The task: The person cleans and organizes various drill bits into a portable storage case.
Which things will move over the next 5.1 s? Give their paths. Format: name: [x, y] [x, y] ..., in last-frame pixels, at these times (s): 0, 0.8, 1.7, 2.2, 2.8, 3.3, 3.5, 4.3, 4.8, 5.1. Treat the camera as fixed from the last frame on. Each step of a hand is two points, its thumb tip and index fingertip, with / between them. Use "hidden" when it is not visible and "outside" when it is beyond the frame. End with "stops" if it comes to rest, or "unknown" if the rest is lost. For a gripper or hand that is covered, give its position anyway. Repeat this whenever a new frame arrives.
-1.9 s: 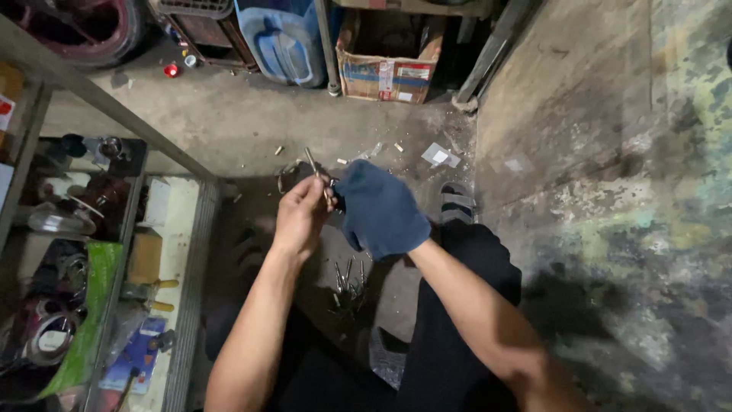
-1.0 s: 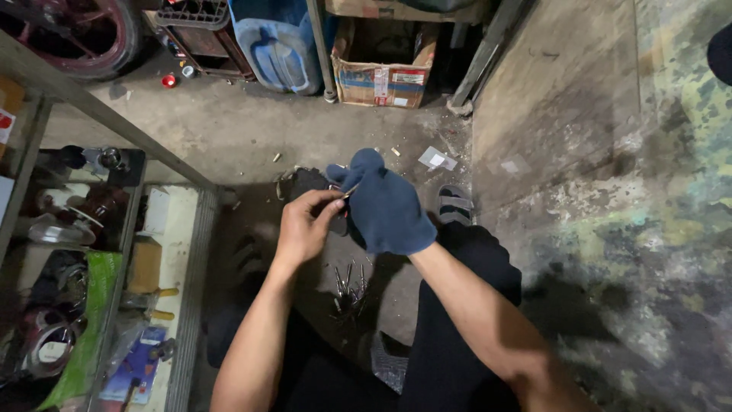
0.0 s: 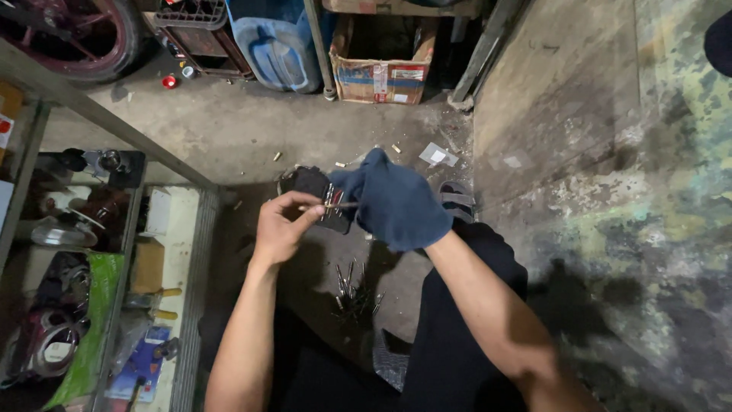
blue cloth rag: [396, 203] [365, 224] [382, 211] [368, 221] [385, 206] [410, 183] [380, 206] [363, 224] [357, 226] [357, 229]
long gold twist drill bit: [329, 206] [310, 196] [304, 187] [299, 187] [343, 203] [325, 198] [327, 203] [317, 199] stops
left hand: [321, 209]/[319, 204] [302, 187]/[301, 188] [299, 180]/[307, 180] [295, 178]/[304, 185] [343, 213]/[345, 214] [322, 201]/[319, 193] [326, 200]/[321, 198] [309, 181]/[297, 198] [315, 182]/[312, 195] [315, 190]/[314, 185]
right hand: [359, 198]/[371, 170] [337, 227]/[324, 216] [354, 207]/[341, 188] [342, 215]/[337, 210] [353, 214]/[346, 178] [383, 185]/[376, 159] [364, 202]/[346, 184] [334, 202]/[329, 218] [338, 202]/[332, 219] [339, 207]/[335, 218]

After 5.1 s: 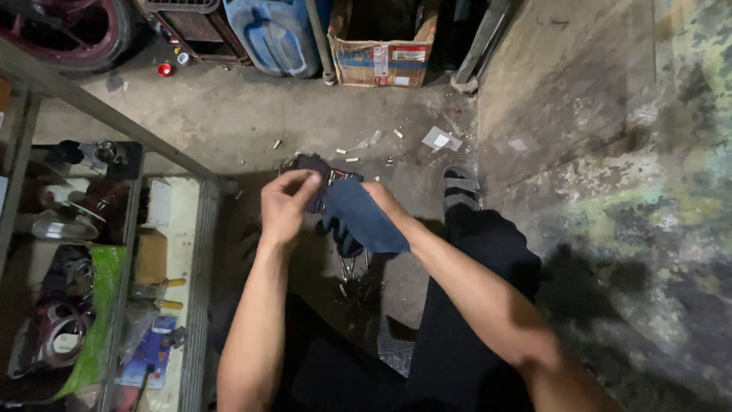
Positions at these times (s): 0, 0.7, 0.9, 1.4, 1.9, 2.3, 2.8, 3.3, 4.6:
blue cloth rag: [360, 219] [360, 218] [362, 216] [364, 197] [366, 198] [376, 192] [361, 222] [353, 216] [351, 204]
long gold twist drill bit: [319, 188] [317, 171] [284, 161] [334, 196] [338, 191] [325, 184] [326, 184] [324, 183] [331, 187]
left hand: [317, 180]/[316, 175] [324, 175]/[329, 170] [287, 161]/[292, 163] [342, 192]/[339, 181] [339, 196]/[337, 188] [332, 190]/[324, 183] [318, 181]/[316, 166] [328, 183]/[328, 181] [327, 189]/[332, 188]
right hand: [341, 196]/[338, 208] [348, 193]/[339, 203] [353, 192]/[345, 201] [356, 187]/[352, 177] [360, 182]/[350, 181] [382, 161]/[369, 163] [349, 202]/[339, 202] [344, 202]/[335, 208] [347, 185]/[340, 180]

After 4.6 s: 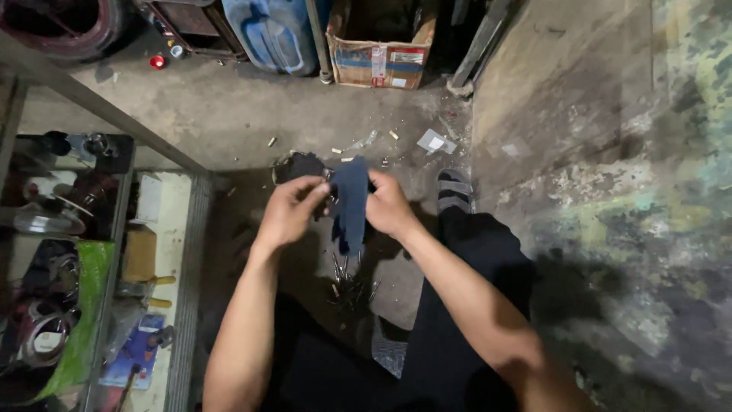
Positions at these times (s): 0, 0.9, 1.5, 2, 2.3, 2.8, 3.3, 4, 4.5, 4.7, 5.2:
blue cloth rag: [350, 204] [356, 193] [354, 201] [359, 197] [365, 191] [367, 189] [381, 176] [350, 350] [387, 244] [347, 263] [348, 200]
long gold twist drill bit: [329, 187] [336, 170] [348, 168] [354, 167] [358, 168] [355, 180] [305, 173] [230, 168] [231, 182] [256, 188] [304, 173]
left hand: [325, 188]/[330, 188] [328, 187]/[333, 187] [335, 190]/[341, 188] [343, 192]/[342, 189] [346, 191]/[354, 197] [342, 196]/[351, 202] [303, 175]/[314, 178] [214, 183]/[229, 183] [222, 184]/[240, 188] [244, 181]/[258, 183] [304, 201]/[304, 194]
right hand: [346, 185]/[339, 180] [353, 179]/[345, 181] [350, 183]/[342, 178] [356, 178]/[347, 175] [370, 167]/[360, 172] [372, 163]/[360, 170] [387, 160]/[376, 148] [296, 402]/[315, 376] [327, 311]/[340, 315] [347, 270]/[340, 270] [360, 194]/[346, 188]

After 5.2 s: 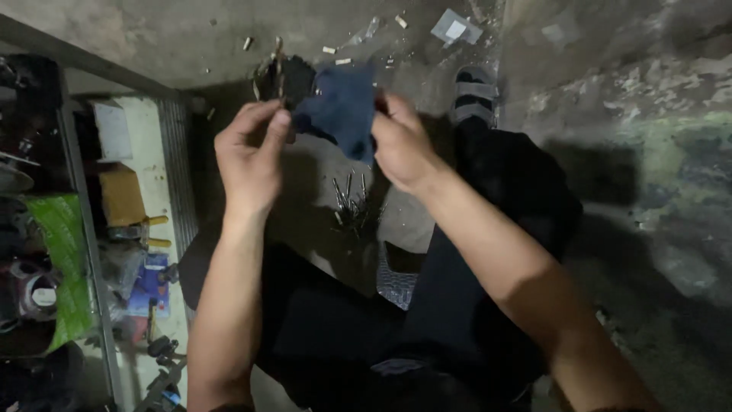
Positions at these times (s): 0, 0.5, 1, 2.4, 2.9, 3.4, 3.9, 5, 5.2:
blue cloth rag: [341, 110] [329, 131] [338, 120] [319, 120] [418, 29] [417, 54] [423, 23] [395, 38] [403, 47]
long gold twist drill bit: [280, 78] [318, 103] [330, 99] [314, 101] outside [462, 16] outside [425, 5] [431, 17]
left hand: [286, 117]/[286, 107] [316, 138]/[304, 132] [322, 140]/[325, 137] [318, 137]/[331, 155] [442, 181]/[443, 180] [463, 137]/[464, 120] [445, 119]/[446, 100] [444, 124]/[443, 105] [412, 163]/[414, 162]
right hand: [355, 100]/[337, 93] [327, 123]/[313, 120] [343, 102]/[329, 108] [328, 120]/[316, 123] [436, 30]/[422, 7] [476, 31]/[459, 11] outside [438, 11]/[408, 1] [452, 18]/[418, 10]

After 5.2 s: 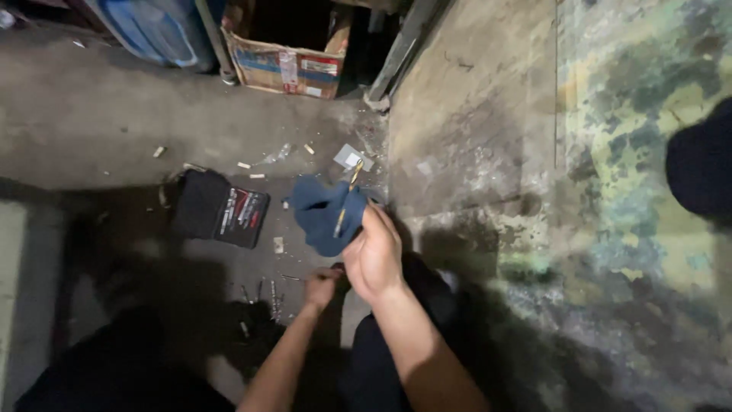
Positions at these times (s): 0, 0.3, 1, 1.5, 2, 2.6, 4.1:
blue cloth rag: [327, 214] [329, 241] [266, 294] [241, 297] [238, 297] [238, 295] [272, 257]
long gold twist drill bit: [348, 197] [342, 217] [228, 243] [205, 247] [185, 246] [199, 246] [250, 224]
left hand: [336, 274]/[338, 272] [241, 220]/[243, 211] [207, 235]/[211, 220] [185, 237]/[183, 227] [205, 253]/[218, 245] [205, 251]/[221, 243] [249, 260]/[258, 262]
right hand: [362, 199]/[338, 191] [357, 214]/[332, 214] [265, 272]/[260, 280] [241, 277]/[232, 283] [234, 270]/[239, 273] [238, 284]/[230, 275] [278, 236]/[262, 236]

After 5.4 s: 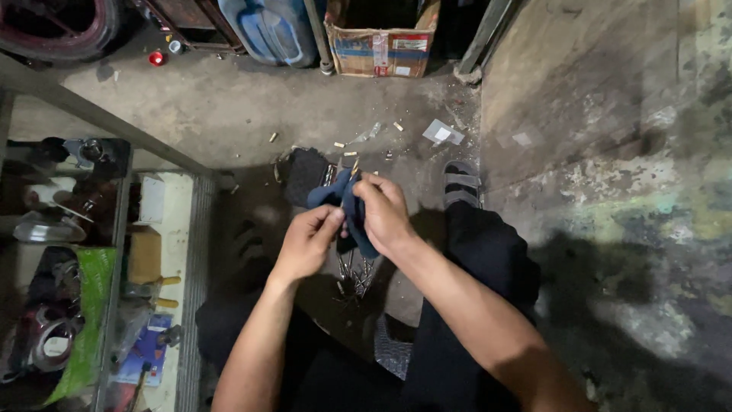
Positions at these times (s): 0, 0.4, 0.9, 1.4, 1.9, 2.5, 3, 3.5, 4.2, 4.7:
blue cloth rag: [347, 207] [350, 196] [359, 188] [362, 176] [345, 195] [335, 216] [336, 228] [330, 234] [331, 227] [329, 216]
long gold twist drill bit: [349, 188] [352, 192] [349, 190] [327, 184] [314, 194] [280, 201] [291, 206] [297, 212] [289, 208] [290, 208]
left hand: [340, 215]/[344, 229] [339, 213]/[349, 227] [330, 199]/[348, 220] [304, 201]/[310, 226] [295, 195]/[300, 209] [245, 189]/[261, 215] [265, 187]/[269, 216] [279, 189]/[279, 216] [258, 188]/[265, 220] [262, 187]/[267, 216]
right hand: [358, 186]/[351, 186] [367, 179]/[356, 173] [375, 167]/[370, 169] [390, 157]/[369, 146] [352, 191]/[348, 178] [354, 183]/[345, 175] [341, 206]/[330, 194] [327, 225]/[323, 212] [325, 219]/[318, 202] [342, 203]/[334, 189]

